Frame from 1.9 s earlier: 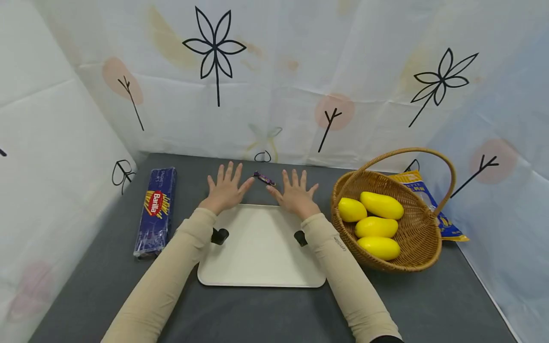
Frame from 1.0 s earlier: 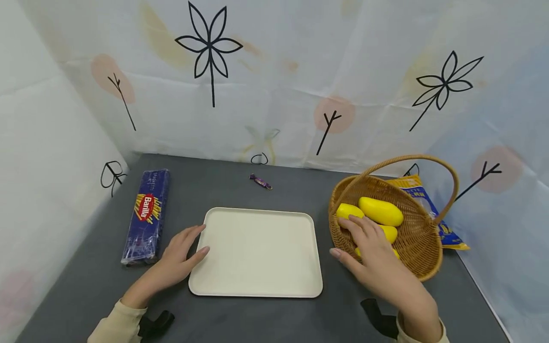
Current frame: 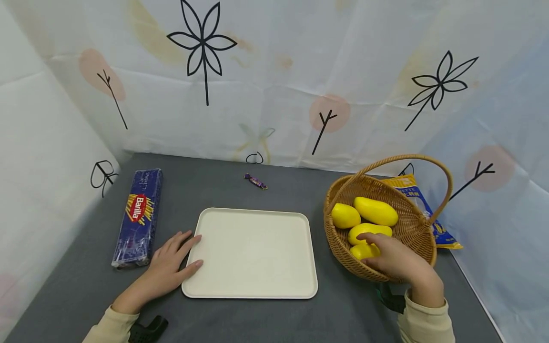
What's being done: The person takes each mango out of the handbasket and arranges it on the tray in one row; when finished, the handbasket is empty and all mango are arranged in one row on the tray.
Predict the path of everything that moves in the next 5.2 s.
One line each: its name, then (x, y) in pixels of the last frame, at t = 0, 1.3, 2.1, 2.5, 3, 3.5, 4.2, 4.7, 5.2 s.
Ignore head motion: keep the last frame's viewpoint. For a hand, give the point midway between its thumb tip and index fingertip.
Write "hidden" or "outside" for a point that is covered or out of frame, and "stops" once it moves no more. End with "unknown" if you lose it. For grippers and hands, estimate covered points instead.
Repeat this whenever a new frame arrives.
yellow mango: (368, 255) (367, 255) (367, 254) (367, 254) (367, 252) (366, 246) (367, 231) (351, 221) (334, 215)
right hand: (358, 253) (355, 257) (355, 257) (355, 257) (355, 255) (358, 243) (364, 222) (351, 215) (331, 212)

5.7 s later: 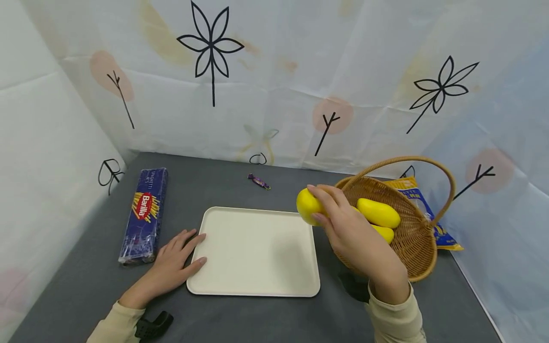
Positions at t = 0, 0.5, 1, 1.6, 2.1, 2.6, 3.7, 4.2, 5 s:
yellow mango: (311, 207) (273, 212) (243, 216) (221, 214) (218, 216) (218, 222) (218, 228) stops
right hand: (308, 204) (270, 208) (241, 217) (218, 216) (215, 218) (215, 232) (218, 238) stops

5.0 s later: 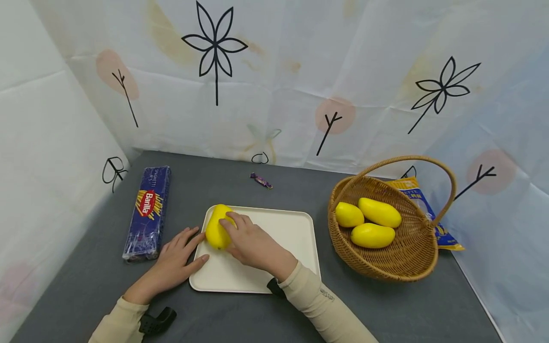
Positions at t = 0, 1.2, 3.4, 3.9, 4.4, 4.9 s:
right hand: (223, 238) (349, 218) (377, 210) stops

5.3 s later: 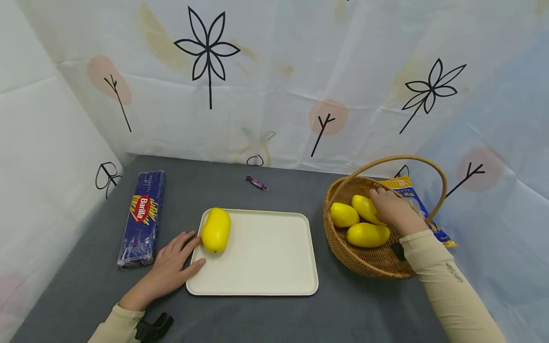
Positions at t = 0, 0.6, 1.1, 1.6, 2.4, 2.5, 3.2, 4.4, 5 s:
yellow mango: (368, 210) (368, 209) (367, 210) (370, 206) (372, 215) (372, 215) (344, 224) (252, 231) (244, 232)
right hand: (371, 205) (369, 206) (369, 208) (372, 205) (371, 213) (371, 213) (344, 221) (252, 223) (245, 224)

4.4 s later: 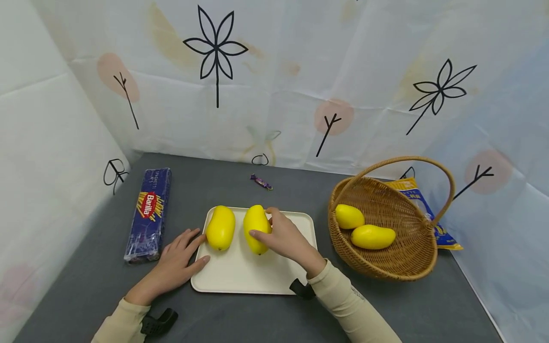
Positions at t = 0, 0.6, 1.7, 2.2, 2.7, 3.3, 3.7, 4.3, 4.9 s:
right hand: (257, 222) (250, 223) (250, 221) (288, 226) (349, 224) (347, 202) (339, 207) (341, 208) (355, 204)

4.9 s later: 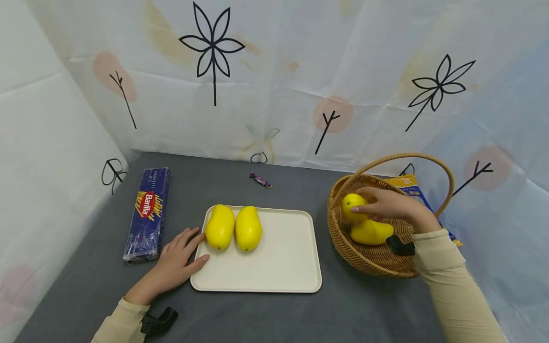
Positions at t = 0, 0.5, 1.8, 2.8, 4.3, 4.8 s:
yellow mango: (354, 209) (361, 219) (278, 229) stops
right hand: (354, 202) (365, 213) (281, 232) (277, 238) (280, 235) (316, 244)

